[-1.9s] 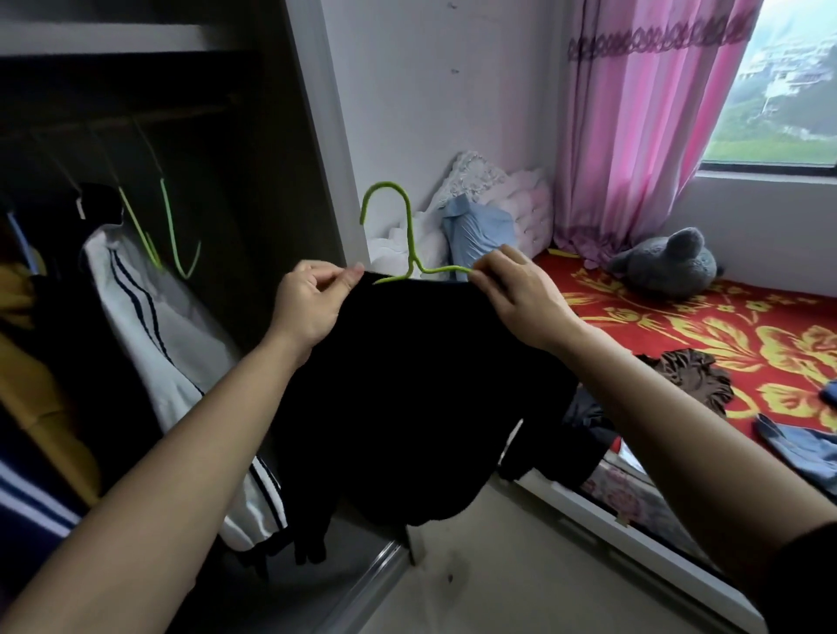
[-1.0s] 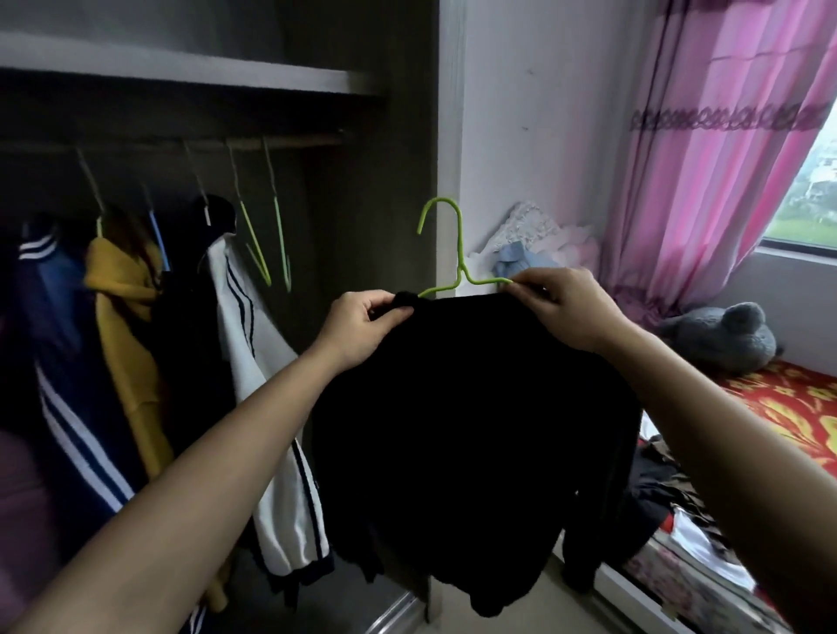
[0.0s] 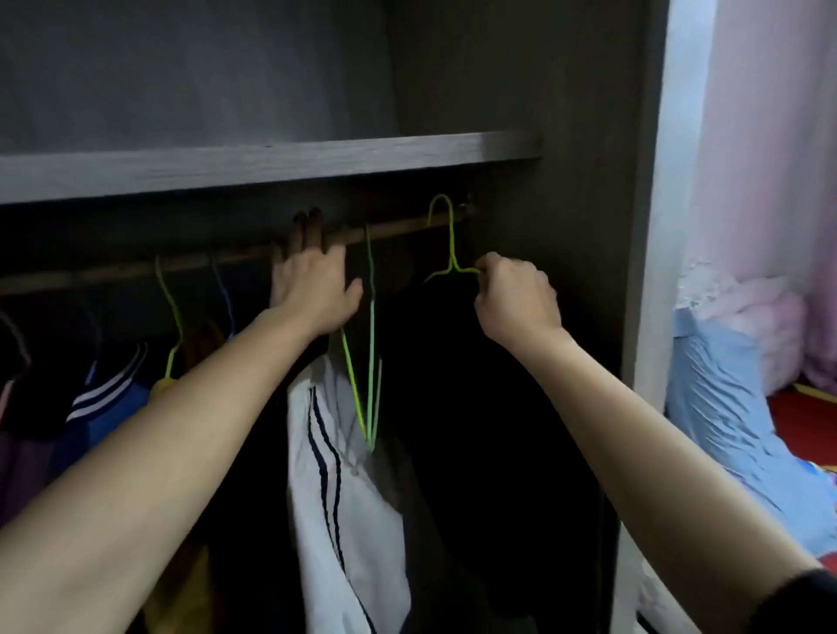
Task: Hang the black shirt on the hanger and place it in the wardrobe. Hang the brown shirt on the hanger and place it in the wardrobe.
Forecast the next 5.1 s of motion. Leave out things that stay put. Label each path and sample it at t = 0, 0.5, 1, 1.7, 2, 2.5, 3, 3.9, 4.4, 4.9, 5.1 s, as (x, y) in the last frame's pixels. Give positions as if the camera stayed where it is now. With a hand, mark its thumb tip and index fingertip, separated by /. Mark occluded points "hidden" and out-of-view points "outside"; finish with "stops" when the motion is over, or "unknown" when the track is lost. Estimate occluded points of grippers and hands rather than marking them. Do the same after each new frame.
black shirt: (484, 431) (461, 401) (474, 416) stops
lime green hanger: (452, 265) (430, 274) stops
left hand: (360, 278)/(339, 227) (345, 291)/(328, 232) (366, 360)/(345, 322) outside outside outside outside outside outside outside outside
right hand: (486, 284)/(480, 274) (446, 300)/(441, 287) (477, 353)/(480, 334) outside outside outside outside outside outside outside outside

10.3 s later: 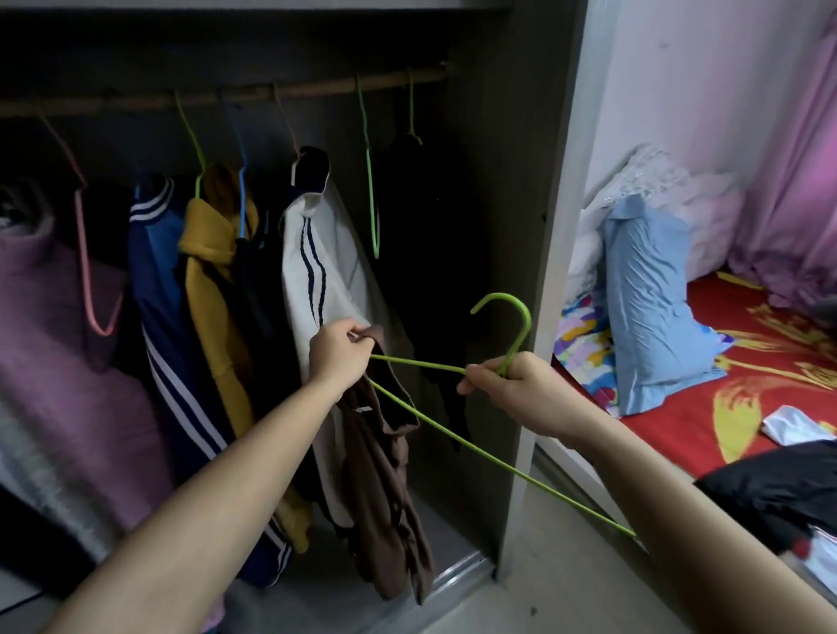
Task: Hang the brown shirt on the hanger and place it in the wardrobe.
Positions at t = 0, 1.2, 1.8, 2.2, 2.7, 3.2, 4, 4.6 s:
brown shirt: (386, 477) (439, 438) (499, 403) (533, 379) (533, 422) (477, 399) (480, 402) (460, 417)
lime green hanger: (490, 399) (521, 394) (623, 359) (672, 334) (657, 332) (566, 300) (530, 254) (475, 269)
left hand: (367, 336)/(372, 338) (448, 280)/(454, 279) (506, 295)/(510, 250) (487, 257)/(489, 245) (533, 274)/(553, 277) (506, 267)/(515, 269) (521, 239)/(526, 227) (477, 250)/(472, 253)
right hand: (472, 363)/(462, 389) (483, 351)/(474, 366) (572, 284)/(573, 308) (647, 282)/(655, 307) (627, 299)/(627, 308) (623, 312)/(614, 323) (523, 361)/(519, 326) (558, 377)/(555, 370)

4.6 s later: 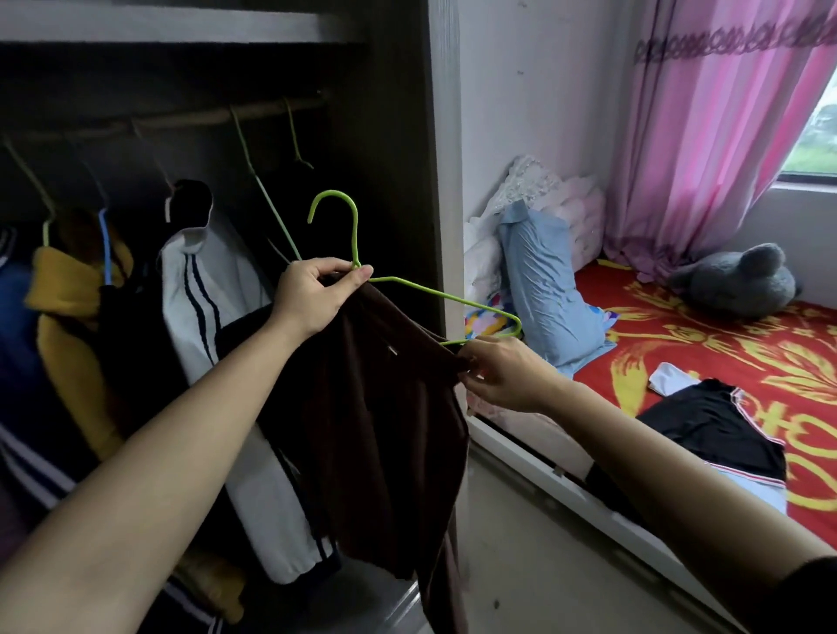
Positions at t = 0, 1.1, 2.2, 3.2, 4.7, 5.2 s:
brown shirt: (379, 431) (423, 446) (400, 419) (399, 443) (287, 302) (284, 289)
lime green hanger: (373, 285) (405, 319) (410, 297) (409, 308) (215, 156) (221, 171)
left hand: (369, 267)/(366, 271) (394, 323)/(401, 310) (335, 296)/(340, 296) (343, 303)/(348, 299) (142, 174)/(114, 116) (140, 167)/(118, 122)
right hand: (465, 374)/(462, 368) (443, 323)/(419, 313) (434, 297)/(435, 304) (420, 320)/(415, 325) (211, 184)/(221, 189) (252, 223)/(250, 185)

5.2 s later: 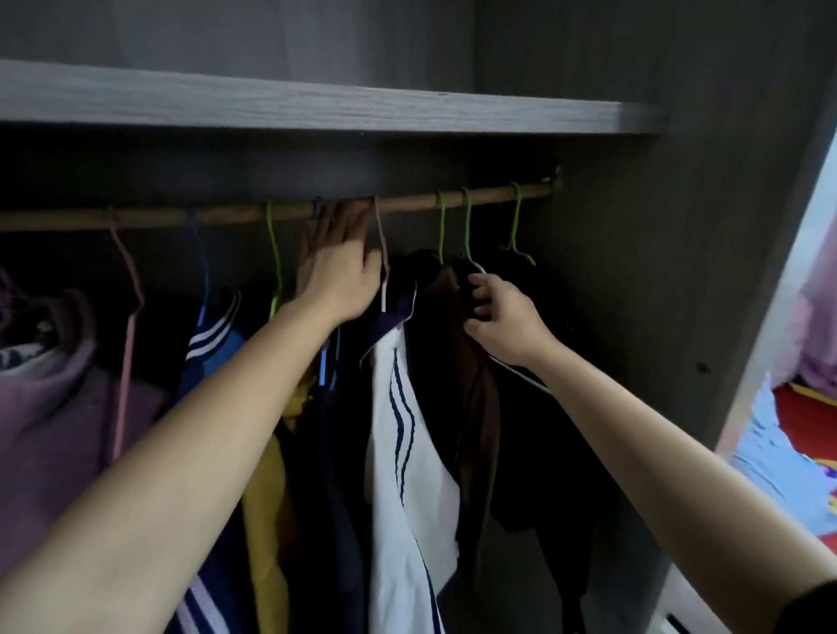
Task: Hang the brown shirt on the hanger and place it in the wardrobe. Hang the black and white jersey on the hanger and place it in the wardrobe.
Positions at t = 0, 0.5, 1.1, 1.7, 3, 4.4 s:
left hand: (374, 250)/(365, 203) (488, 496)/(468, 434) outside outside outside outside
right hand: (468, 323)/(472, 277) (582, 550)/(603, 491) outside outside outside outside

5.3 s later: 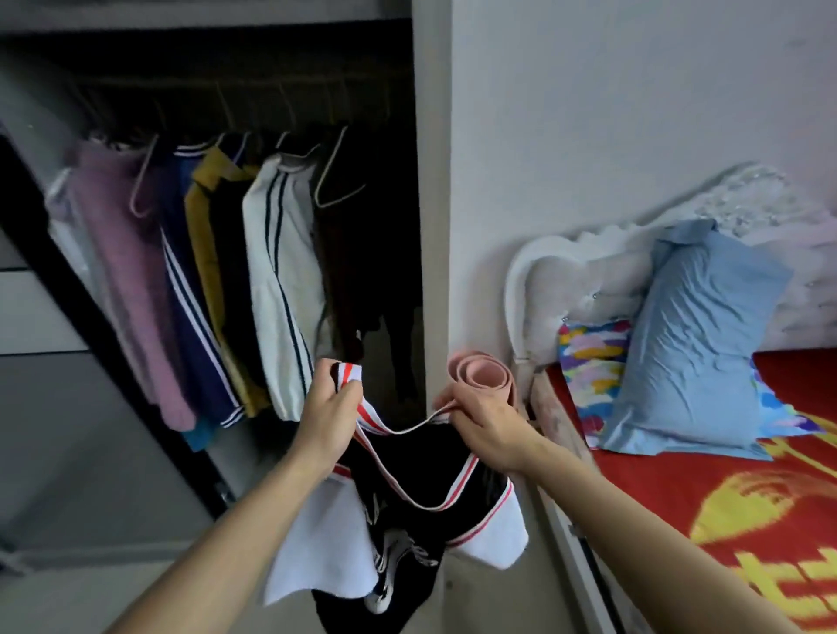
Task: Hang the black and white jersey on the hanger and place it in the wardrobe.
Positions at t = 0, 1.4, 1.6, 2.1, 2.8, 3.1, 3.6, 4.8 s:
black and white jersey: (399, 510) (294, 264) (272, 257) (218, 296) (271, 353) (306, 376) (310, 382) (262, 392)
mint green hanger: (333, 173) (295, 134) (296, 130) (272, 171) (309, 243) (347, 279) (310, 330) (297, 349)
left hand: (353, 384)/(357, 381) (262, 205)/(264, 201) (261, 207)/(266, 203) (258, 228)/(261, 233) (318, 270)/(319, 275) (347, 301)/(354, 309) (345, 304)/(347, 304) (310, 293)/(305, 308)
right hand: (449, 415)/(440, 419) (317, 182)/(322, 194) (335, 164)/(338, 176) (312, 232)/(316, 252) (336, 310)/(355, 337) (412, 286)/(398, 293) (339, 343)/(355, 341) (358, 329)/(350, 332)

